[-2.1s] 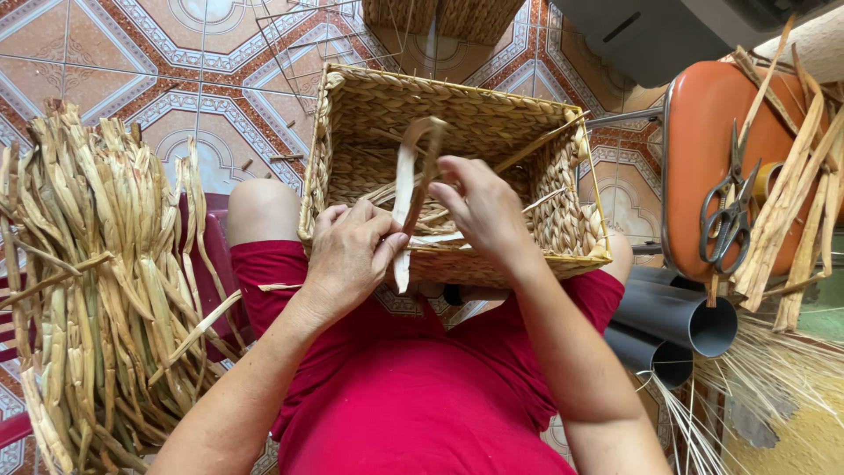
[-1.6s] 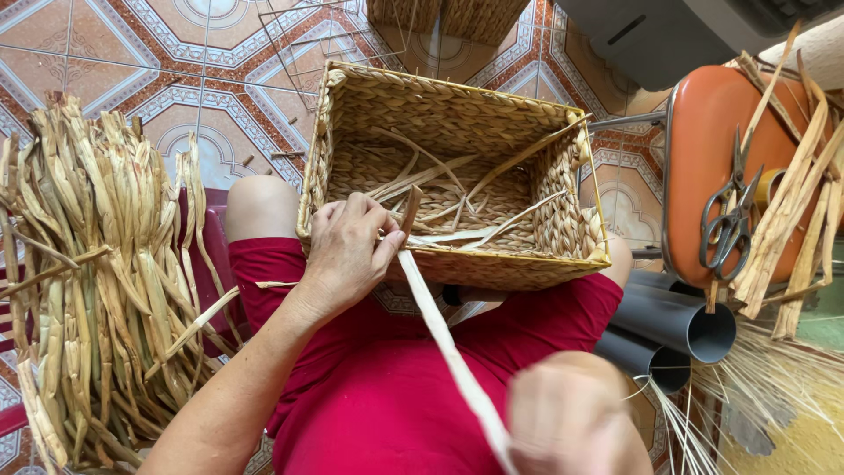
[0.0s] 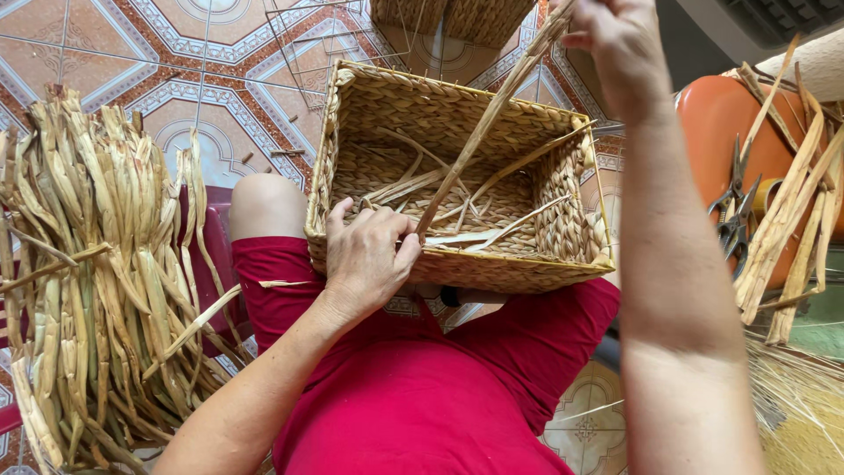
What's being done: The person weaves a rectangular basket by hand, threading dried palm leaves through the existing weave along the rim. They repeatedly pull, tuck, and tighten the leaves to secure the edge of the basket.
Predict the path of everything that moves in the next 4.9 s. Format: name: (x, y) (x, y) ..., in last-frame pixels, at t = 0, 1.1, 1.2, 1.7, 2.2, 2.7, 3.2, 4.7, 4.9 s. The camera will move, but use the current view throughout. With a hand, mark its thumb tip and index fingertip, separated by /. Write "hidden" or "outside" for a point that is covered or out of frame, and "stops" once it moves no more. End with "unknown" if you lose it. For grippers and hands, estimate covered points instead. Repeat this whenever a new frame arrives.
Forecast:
dried palm leaf strip: (494, 108) (529, 143) (510, 142) (423, 177) (477, 352) (493, 358) (450, 387) (486, 141) (467, 144)
left hand: (416, 234)/(411, 234) (420, 257)/(413, 241) (418, 256)/(413, 243) (413, 236)/(408, 237) (413, 234)/(406, 238) (414, 233)/(405, 239) (411, 248)/(417, 246) (413, 254)/(410, 235) (414, 266)/(417, 232)
right hand: (579, 27)/(570, 18) (487, 148)/(464, 170) (477, 150)/(456, 174) (459, 211)/(462, 197) (587, 456)/(566, 459) (499, 364)/(486, 353) (496, 451)/(479, 432) (499, 110)/(478, 119) (471, 125)/(453, 139)

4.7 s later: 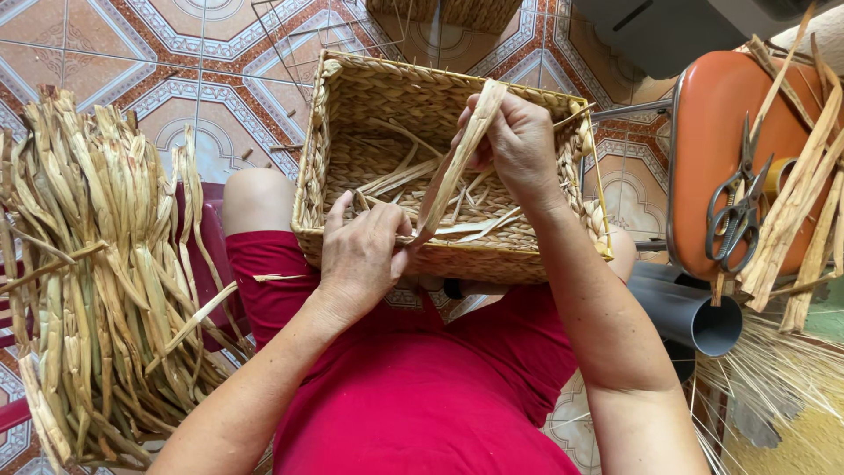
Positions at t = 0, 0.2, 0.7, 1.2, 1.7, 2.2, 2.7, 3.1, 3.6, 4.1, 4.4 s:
dried palm leaf strip: (475, 129) (456, 133) (423, 196) (459, 353) (565, 316) (507, 359) (440, 96) (489, 106) (454, 124) (490, 136) (489, 125)
left hand: (405, 247)/(401, 228) (406, 259)/(407, 225) (415, 230)/(408, 234) (415, 232)/(403, 231) (411, 234)/(406, 228) (405, 247)/(418, 239) (417, 225)/(411, 226) (436, 217)/(429, 212) (440, 191)/(437, 200) (448, 192)/(461, 193) (491, 134)/(499, 141)
right hand: (487, 97)/(466, 106) (460, 114)/(443, 128) (453, 243)/(443, 228) (488, 335)/(473, 329) (598, 344)/(578, 333) (575, 371)/(538, 368) outside (546, 19)/outside (473, 144)/(466, 135) (552, 104)/(540, 108) (543, 117)/(529, 119)

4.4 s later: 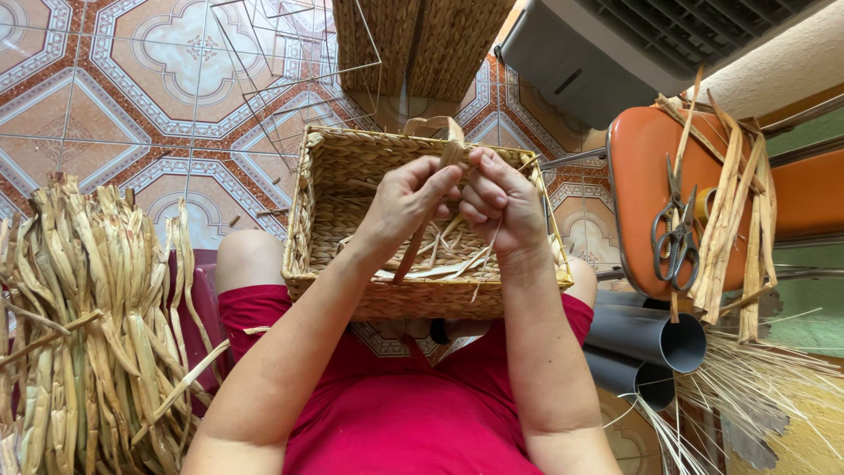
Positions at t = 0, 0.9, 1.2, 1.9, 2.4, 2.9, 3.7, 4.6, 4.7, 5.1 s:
dried palm leaf strip: (446, 165) (369, 182) (371, 183) (502, 147) (433, 178) (440, 150) (446, 172) (395, 234) (396, 269) (436, 378)
thin leaf fiber: (491, 248) (499, 298) (686, 433) hidden hidden hidden hidden hidden hidden hidden
left hand: (448, 173)/(457, 178) (357, 130)/(376, 134) (360, 124)/(381, 123) (498, 161)/(506, 143) (402, 283)/(394, 266) (402, 257)/(397, 256) (394, 280)/(388, 261) (394, 263)/(388, 261) stops
right hand: (492, 154)/(479, 156) (579, 281)/(565, 285) (738, 349)/(717, 347) (462, 241)/(455, 208) (424, 162)/(428, 145) (468, 87)/(459, 92) (456, 142)/(444, 150) (409, 302)/(400, 292) (418, 337)/(416, 336) (415, 324)/(398, 308)

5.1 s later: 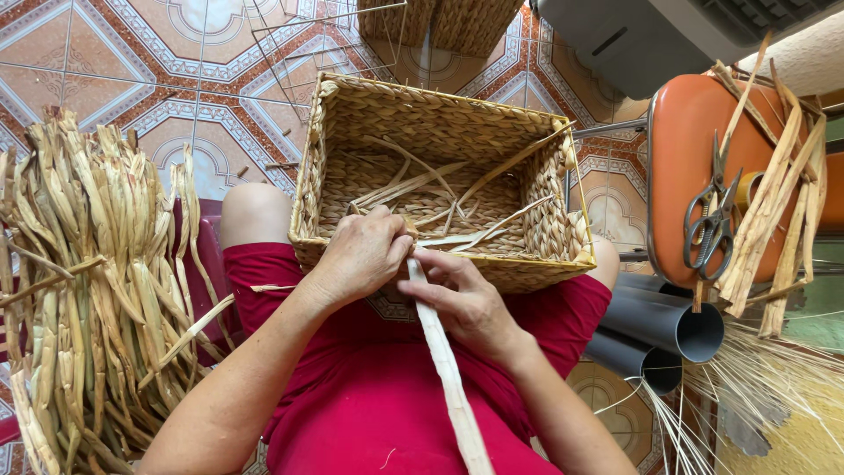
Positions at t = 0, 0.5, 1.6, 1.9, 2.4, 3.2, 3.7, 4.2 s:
dried palm leaf strip: (444, 363) (525, 330) (420, 118) (433, 115) (467, 141) (429, 196) (465, 341) (500, 322)
left hand: (408, 236)/(400, 240) (406, 259)/(410, 248) (411, 251)/(410, 242) (416, 244)/(412, 241) (420, 262)/(411, 249) (409, 245)/(409, 247) (412, 239)/(407, 245) (415, 240)/(407, 236)
right hand: (427, 305)/(411, 288) (562, 353)/(541, 345) (439, 24)/(420, 9) (448, 22)/(451, 8) (484, 115)/(466, 127) (460, 213)/(461, 190) (518, 383)/(516, 394) (498, 325)/(486, 314)

